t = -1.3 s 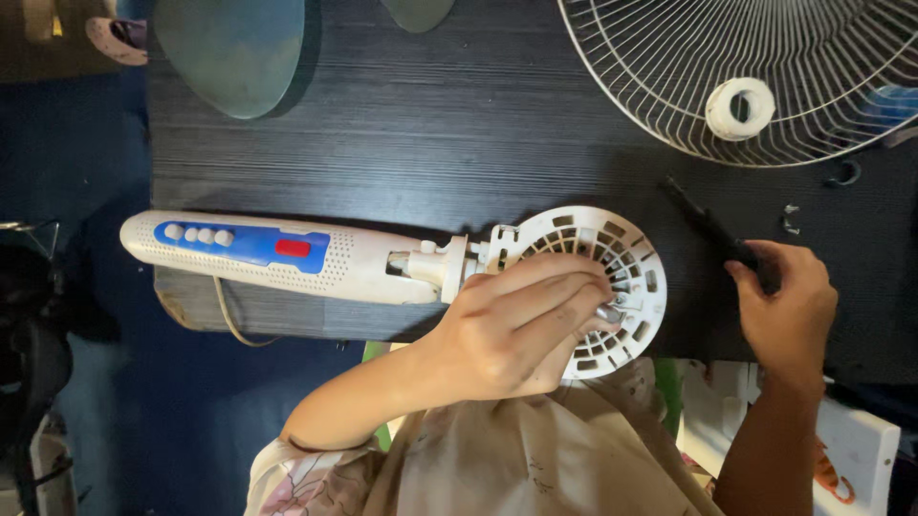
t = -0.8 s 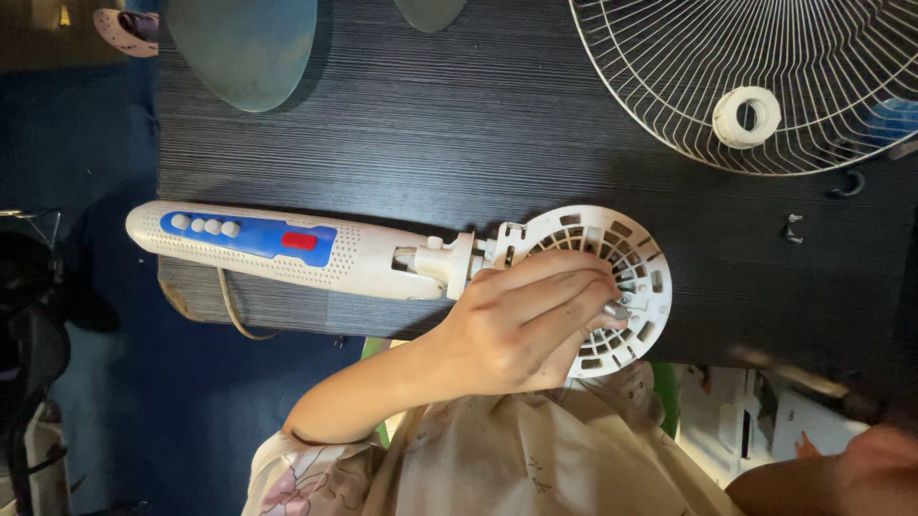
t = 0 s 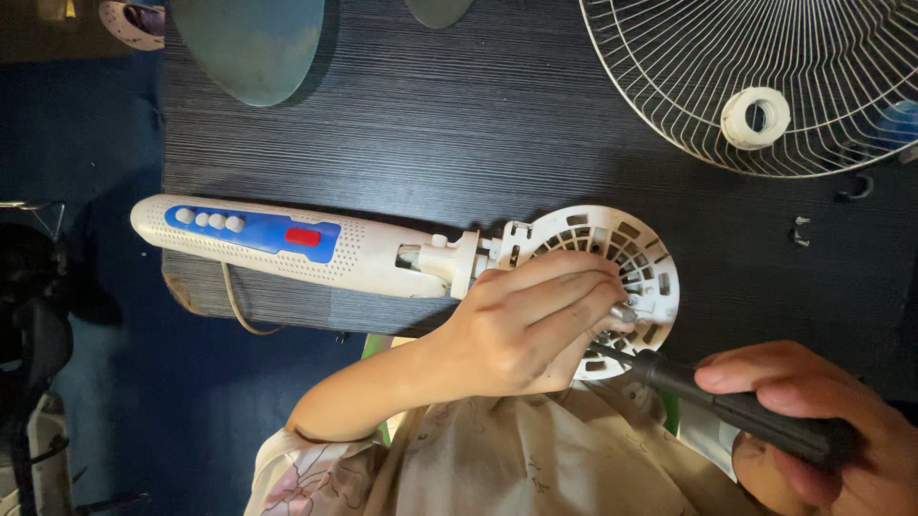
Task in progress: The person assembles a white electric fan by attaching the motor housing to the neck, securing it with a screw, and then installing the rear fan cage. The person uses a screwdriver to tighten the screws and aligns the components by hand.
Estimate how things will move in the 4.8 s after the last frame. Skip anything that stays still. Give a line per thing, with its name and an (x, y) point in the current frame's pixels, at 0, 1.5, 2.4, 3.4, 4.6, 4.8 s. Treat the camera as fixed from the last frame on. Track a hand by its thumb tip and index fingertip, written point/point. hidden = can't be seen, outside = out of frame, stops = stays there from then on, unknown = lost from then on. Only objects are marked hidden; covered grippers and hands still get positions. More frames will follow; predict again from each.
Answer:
white fan body with motor housing: (425, 261) (418, 271) (416, 270) (405, 275) (411, 291) (416, 284)
black screwdriver: (710, 397) (642, 419) (645, 386) (635, 442) (748, 504) outside
left hand: (601, 315)/(617, 283) (590, 315)/(608, 289) (588, 313)/(607, 285) (580, 308)/(601, 285) (605, 314)/(614, 302) (612, 313)/(613, 258)
right hand: (785, 454)/(785, 391) (616, 508)/(623, 470) (640, 468)/(653, 423) (611, 416)/(625, 390) (708, 493)/(812, 483) outside

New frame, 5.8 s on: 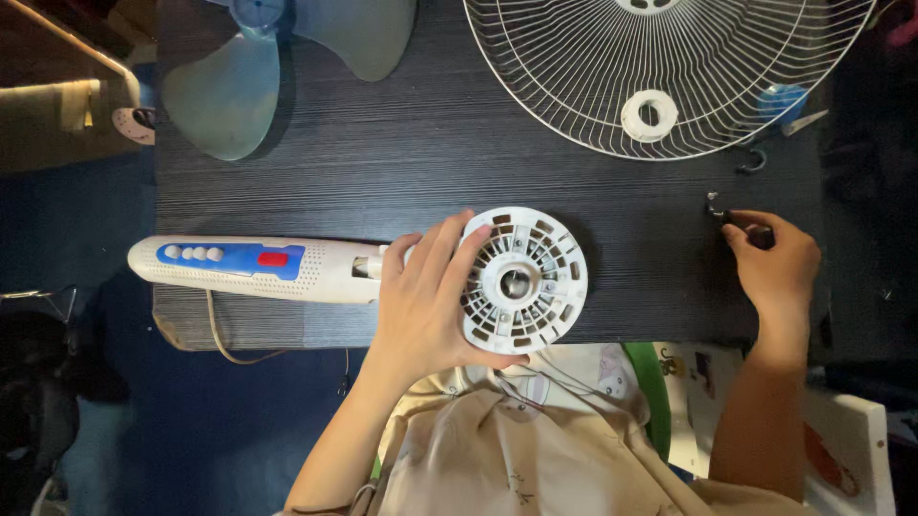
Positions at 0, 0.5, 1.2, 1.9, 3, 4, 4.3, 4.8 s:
white fan body with motor housing: (373, 271) (377, 271) (385, 276) (387, 272) (375, 270) (356, 280) stops
black screwdriver: (759, 236) (741, 284) (596, 333) (600, 332) (757, 232) (723, 299) (712, 288) (692, 277)
small metal screw: (716, 212) (716, 212) (716, 212) (716, 212) (728, 216) (541, 299) stops
left hand: (525, 365)/(477, 225) (526, 371)/(479, 250) (446, 305)/(463, 226) (427, 278)/(461, 232) (453, 291)/(451, 227) stops
right hand: (729, 232)/(738, 217) (708, 271)/(718, 251) (530, 373)/(587, 257) (537, 370)/(587, 252) (736, 231)/(741, 224) (593, 307)/(570, 294) (584, 312)/(566, 296) (565, 320)/(569, 300)

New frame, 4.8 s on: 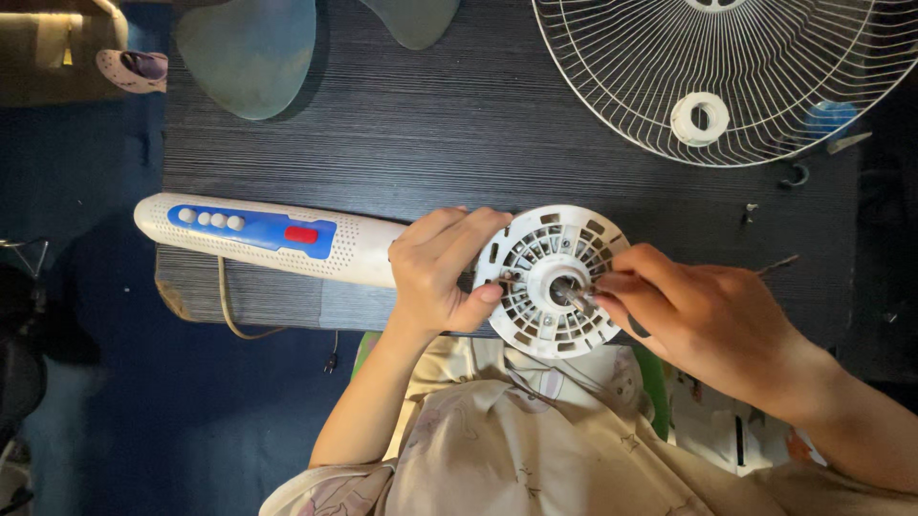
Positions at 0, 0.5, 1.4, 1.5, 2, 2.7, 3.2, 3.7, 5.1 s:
black screwdriver: (746, 277) (725, 345) (669, 303) (668, 303) (681, 320) (671, 320) (660, 318) (653, 311) (644, 320)
right hand: (604, 311)/(611, 291) (669, 355)/(675, 326) (777, 304)/(768, 341) (776, 290)/(764, 331) (681, 334)/(643, 277) (634, 347)/(684, 328) (670, 346)/(688, 319) (659, 338)/(675, 322) (661, 345)/(672, 334)

